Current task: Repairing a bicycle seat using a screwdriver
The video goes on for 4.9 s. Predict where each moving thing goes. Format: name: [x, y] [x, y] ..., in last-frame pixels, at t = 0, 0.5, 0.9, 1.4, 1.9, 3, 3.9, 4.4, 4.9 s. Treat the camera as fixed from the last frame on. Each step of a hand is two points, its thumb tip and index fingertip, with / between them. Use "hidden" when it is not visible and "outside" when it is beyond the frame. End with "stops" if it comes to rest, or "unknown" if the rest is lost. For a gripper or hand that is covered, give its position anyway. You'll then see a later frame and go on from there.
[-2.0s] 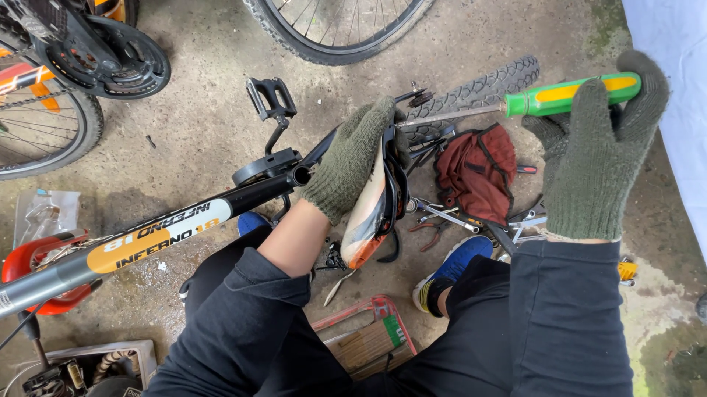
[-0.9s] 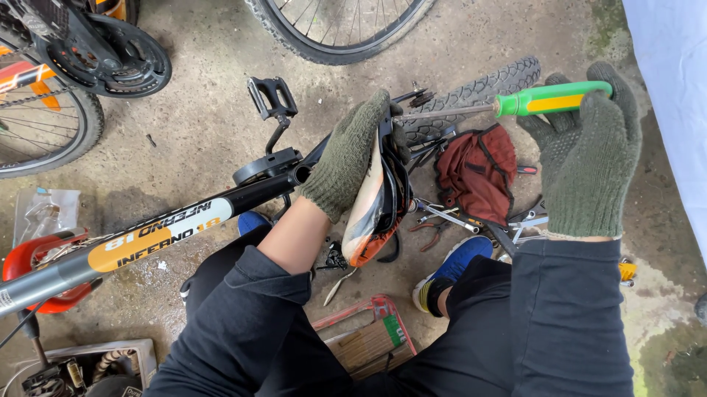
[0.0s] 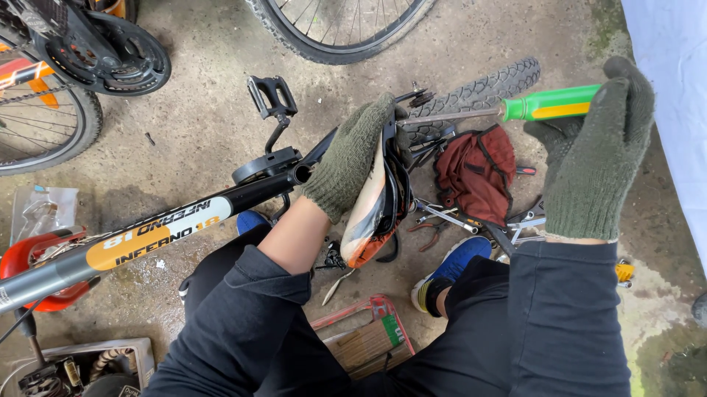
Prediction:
left hand: [386, 121]/[401, 111] [384, 107]/[405, 121] [387, 110]/[407, 122] [388, 116]/[403, 120] [384, 105]/[405, 122] [380, 98]/[404, 117] [378, 99]/[402, 118] stops
right hand: [608, 94]/[614, 68] [603, 96]/[624, 59] [594, 94]/[624, 60] [599, 92]/[616, 67] [589, 96]/[611, 71] [583, 101]/[616, 76] [585, 97]/[644, 56] [588, 102]/[624, 69] [589, 102]/[627, 76]

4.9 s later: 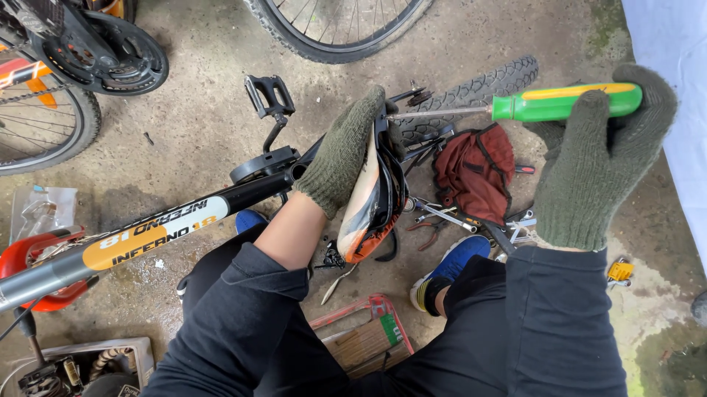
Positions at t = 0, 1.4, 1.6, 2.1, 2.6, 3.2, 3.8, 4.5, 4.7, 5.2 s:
right hand: [589, 98]/[628, 72] [593, 96]/[636, 55] [606, 97]/[638, 61] [598, 94]/[618, 67] [606, 97]/[635, 57] [598, 108]/[639, 50] [595, 104]/[622, 59] [604, 92]/[620, 65] [611, 104]/[633, 57] [621, 100]/[610, 67]

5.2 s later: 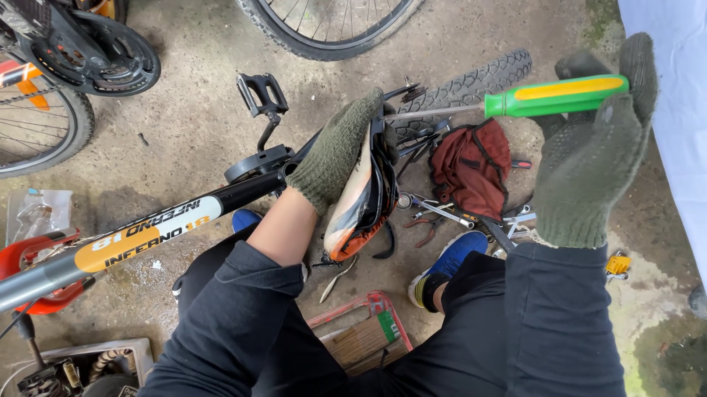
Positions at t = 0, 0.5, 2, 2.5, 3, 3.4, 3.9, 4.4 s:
green and yellow screwdriver: [506, 104] [506, 106] hidden hidden hidden [504, 174] [477, 333] outside
black, white and orange bicycle seat: [363, 193] [363, 192] [376, 209] [376, 208] [357, 192] [351, 222] [335, 375] outside
left hand: [370, 99]/[391, 117] [367, 94]/[392, 113] [369, 93]/[401, 112] [364, 89]/[396, 107] [352, 80]/[374, 108] [358, 118]/[374, 139] [346, 290]/[362, 288] outside/[354, 375]

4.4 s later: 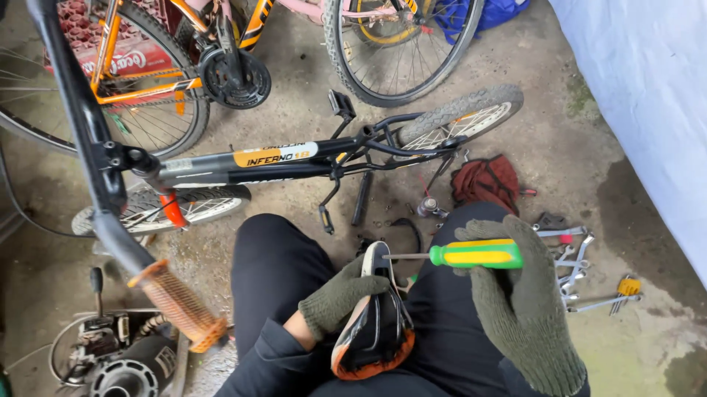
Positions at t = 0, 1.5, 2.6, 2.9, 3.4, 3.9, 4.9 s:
green and yellow screwdriver: [451, 256] [368, 222] [372, 225] [367, 231] stops
black, white and orange bicycle seat: [373, 320] [363, 283] [362, 278] stops
left hand: [382, 287]/[396, 272] [354, 254]/[365, 233] [353, 252]/[364, 230] [352, 253]/[362, 229] [351, 255]/[362, 236] [350, 256]/[362, 236] [338, 231]/[357, 225]
right hand: [478, 273]/[507, 221] [386, 237]/[381, 188] [381, 235]/[393, 193] [389, 241]/[387, 201] [379, 243]/[383, 202] [379, 239]/[382, 202] [383, 243]/[385, 212]

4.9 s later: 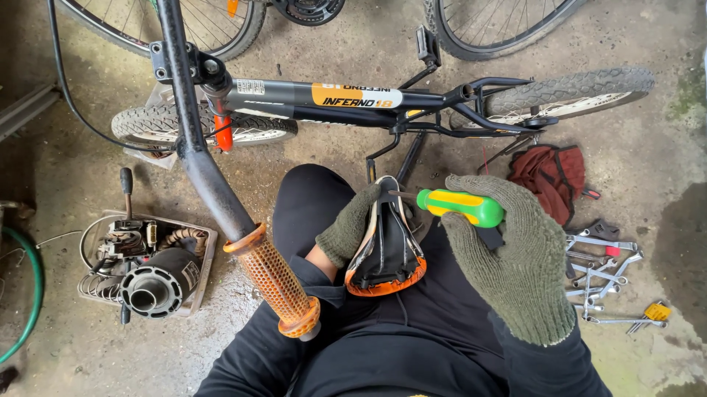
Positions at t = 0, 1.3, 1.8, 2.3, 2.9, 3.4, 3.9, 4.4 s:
green and yellow screwdriver: [434, 201] [405, 206] [466, 216] [456, 204] [441, 206] [436, 193] [432, 198] [427, 190]
left hand: [376, 187]/[398, 185] [397, 217]/[400, 190] [394, 198]/[395, 181] [382, 213]/[401, 197] [406, 205]/[407, 204] [394, 206]/[398, 192] [380, 199]/[397, 190] [379, 196]/[400, 203]
right hand: [449, 216]/[467, 180] [403, 220]/[394, 177] [448, 183]/[459, 153] [502, 193]/[526, 189] [470, 200]/[495, 201] [456, 200]/[476, 164] [451, 206]/[456, 180] [447, 200]/[470, 156]

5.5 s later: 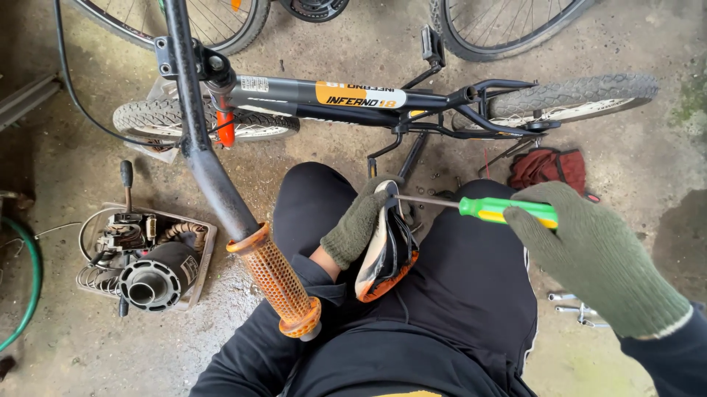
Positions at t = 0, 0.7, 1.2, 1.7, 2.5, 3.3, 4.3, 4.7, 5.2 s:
green and yellow screwdriver: [475, 207] [473, 244] [439, 243] [421, 214] [426, 192] [421, 189] [423, 191] [435, 193] [433, 189]
black, white and orange bicycle seat: [386, 247] [360, 251] stops
left hand: [385, 191]/[401, 182] [382, 195]/[401, 187] [370, 190]/[380, 185] [372, 201]/[385, 185] [367, 202]/[377, 184] [368, 201]/[381, 186] [371, 204]/[382, 186] [363, 202]/[373, 183] [361, 202]/[371, 184]
right hand: [514, 220]/[526, 202] [516, 258]/[497, 252] [484, 252]/[489, 212] [436, 227]/[444, 232] [458, 197]/[479, 157] [458, 195]/[476, 159] [466, 201]/[485, 149] [471, 192]/[485, 166] [467, 189]/[489, 149]

